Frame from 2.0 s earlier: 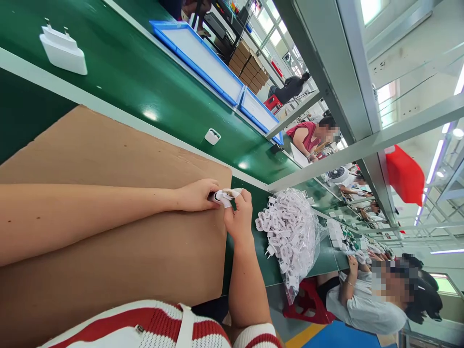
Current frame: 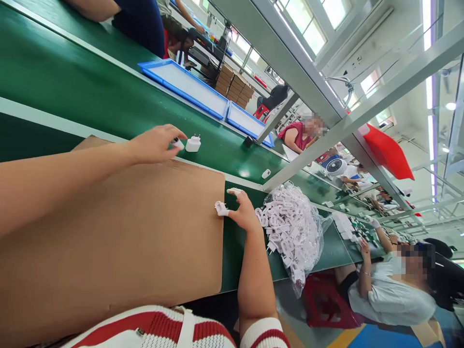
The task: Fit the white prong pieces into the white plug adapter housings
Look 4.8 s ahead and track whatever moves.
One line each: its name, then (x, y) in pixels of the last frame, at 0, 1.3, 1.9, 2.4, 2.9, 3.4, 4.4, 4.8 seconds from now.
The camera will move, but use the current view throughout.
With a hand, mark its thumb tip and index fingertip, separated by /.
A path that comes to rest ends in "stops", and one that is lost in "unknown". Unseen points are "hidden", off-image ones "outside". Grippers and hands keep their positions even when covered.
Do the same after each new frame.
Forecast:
white adapter housing: (178, 144) (211, 205) (210, 204) (209, 199) (206, 191) (182, 144) (150, 133) (150, 133)
white adapter housing: (266, 174) (266, 174) (266, 174) (266, 174) (266, 174) (266, 174) (212, 190) (207, 209)
white prong piece: (220, 208) (204, 195) (205, 196) (207, 196) (209, 187) (186, 138) (151, 124) (151, 124)
white prong piece: hidden hidden hidden hidden hidden hidden (237, 200) (210, 204)
left hand: (179, 148)/(185, 142) (208, 205)/(205, 205) (208, 206)/(202, 208) (209, 206)/(203, 206) (211, 197)/(208, 190) (200, 147)/(187, 138) (217, 195)/(216, 192) (211, 215)/(204, 214)
right hand: (220, 210)/(223, 192) (211, 199)/(210, 194) (214, 201)/(207, 198) (220, 202)/(216, 203) (234, 204)/(237, 195) (252, 219)/(254, 213) (238, 199)/(244, 189) (215, 207)/(213, 199)

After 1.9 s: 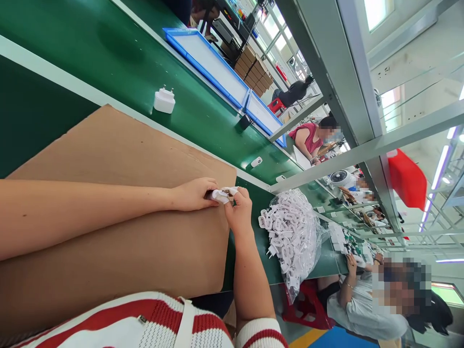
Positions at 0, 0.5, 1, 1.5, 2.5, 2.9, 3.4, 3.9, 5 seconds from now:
white adapter housing: (216, 196) (219, 195) (222, 190) (204, 132) (173, 115) stops
white adapter housing: (256, 161) (256, 161) (256, 161) (256, 161) (247, 199) (227, 215) (221, 208) (214, 205) (241, 185)
white prong piece: (223, 195) (224, 194) (228, 186) (209, 127) (176, 105) stops
white prong piece: hidden hidden hidden hidden (298, 232) (243, 223) (229, 208) (219, 205) (248, 185)
left hand: (221, 203)/(213, 203) (222, 203)/(213, 201) (225, 194)/(220, 185) (220, 138)/(206, 125) (231, 193)/(228, 188) (223, 213)/(214, 210) (222, 213)/(212, 210) (222, 213)/(212, 210) (231, 183)/(227, 179)
right hand: (226, 198)/(219, 193) (230, 199)/(227, 200) (245, 203)/(248, 194) (258, 221)/(260, 215) (252, 201)/(257, 191) (228, 206)/(227, 197) (230, 210)/(221, 200) (227, 210)/(219, 201) (250, 198)/(255, 193)

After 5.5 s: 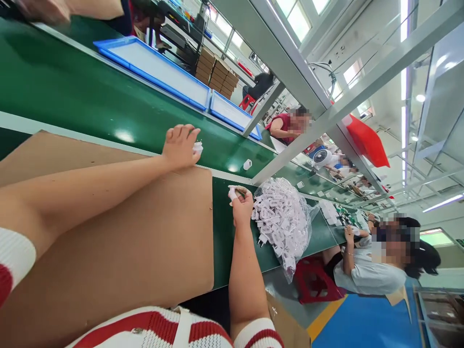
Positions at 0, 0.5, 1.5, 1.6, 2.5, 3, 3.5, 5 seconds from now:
white adapter housing: (196, 149) (125, 134) stops
white adapter housing: (203, 161) (176, 165) (183, 205) (182, 205) (196, 206) (183, 141) (52, 103) (52, 103)
white adapter housing: (247, 164) (247, 164) (247, 164) (247, 164) (247, 164) (247, 164) (199, 144) (190, 200)
white prong piece: (199, 145) (123, 126) stops
white prong piece: (233, 193) (224, 199) (183, 203) (183, 203) (199, 201) (185, 137) (48, 91) (48, 91)
white prong piece: hidden hidden hidden hidden hidden hidden (229, 194) (199, 200)
left hand: (196, 153)/(196, 132) (177, 170)/(179, 164) (201, 214)/(187, 212) (201, 214)/(187, 212) (204, 210)/(195, 206) (186, 149)/(176, 142) (201, 149)/(195, 144) (200, 207)/(197, 206)
right hand: (231, 191)/(237, 187) (217, 194)/(219, 189) (205, 210)/(195, 199) (205, 210)/(195, 201) (212, 196)/(217, 185) (252, 205)/(250, 196) (230, 189)/(234, 187) (202, 199)/(201, 197)

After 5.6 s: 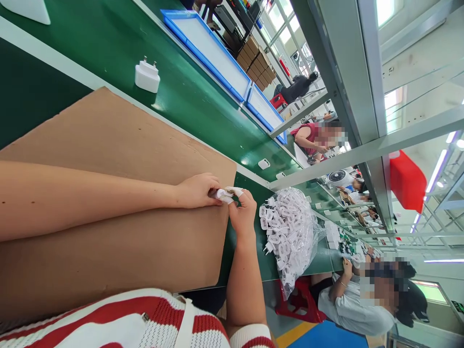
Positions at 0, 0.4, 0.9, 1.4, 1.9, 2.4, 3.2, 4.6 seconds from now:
white adapter housing: (220, 195) (220, 194) (222, 195) (255, 211) (237, 137) (144, 79) stops
white adapter housing: (264, 163) (264, 163) (264, 163) (264, 163) (264, 163) (264, 156) (232, 205) (237, 216)
white prong piece: (225, 195) (226, 193) (228, 194) (261, 208) (241, 132) (145, 64) stops
white prong piece: hidden hidden hidden hidden (257, 204) (254, 203) (243, 203) (229, 202)
left hand: (225, 202)/(217, 200) (225, 202)/(213, 201) (225, 201)/(212, 200) (228, 192)/(225, 184) (220, 133)/(212, 113) (240, 152)/(244, 148) (223, 208)/(221, 197) (225, 207)/(214, 205)

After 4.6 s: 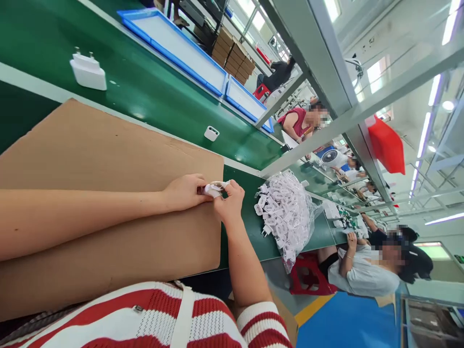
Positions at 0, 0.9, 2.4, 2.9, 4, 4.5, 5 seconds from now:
white adapter housing: (210, 191) (228, 178) (177, 116) stops
white adapter housing: (212, 133) (212, 133) (207, 184) (200, 181) (190, 177) stops
white prong piece: (215, 189) (229, 174) (104, 66) stops
white prong piece: hidden hidden (222, 184) (220, 185) (213, 186) stops
left hand: (214, 196)/(205, 196) (214, 176)/(211, 176) (211, 194)/(213, 190) (211, 194)/(211, 193) (209, 194)/(204, 196) stops
right hand: (219, 194)/(214, 190) (243, 179)/(244, 172) (219, 181)/(222, 177) (219, 185)/(220, 181) (222, 193)/(212, 186) (219, 194)/(213, 194) (220, 194)/(212, 192)

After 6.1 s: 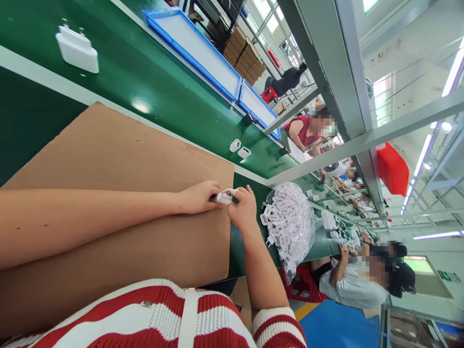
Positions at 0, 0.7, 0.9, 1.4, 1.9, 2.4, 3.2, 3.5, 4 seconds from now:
white adapter housing: (220, 198) (222, 201) (221, 201) (222, 203) (222, 203) (225, 207) (233, 297) (230, 303) (231, 300)
white prong piece: (225, 196) (228, 201) (227, 201) (226, 200) (225, 199) (230, 208) (244, 293) (242, 297) (246, 295)
left hand: (224, 206)/(216, 206) (219, 206)/(221, 194) (219, 205)/(221, 197) (226, 210)/(220, 207) (221, 208)/(227, 196) (229, 214)/(226, 203) (220, 291)/(267, 286) (218, 296)/(260, 293) (222, 292)/(258, 298)
right hand: (231, 203)/(223, 199) (231, 208)/(224, 201) (228, 208)/(223, 198) (227, 207)/(223, 201) (220, 207)/(225, 193) (223, 208)/(226, 204) (242, 293)/(244, 301) (242, 296)/(242, 305) (243, 292)/(241, 289)

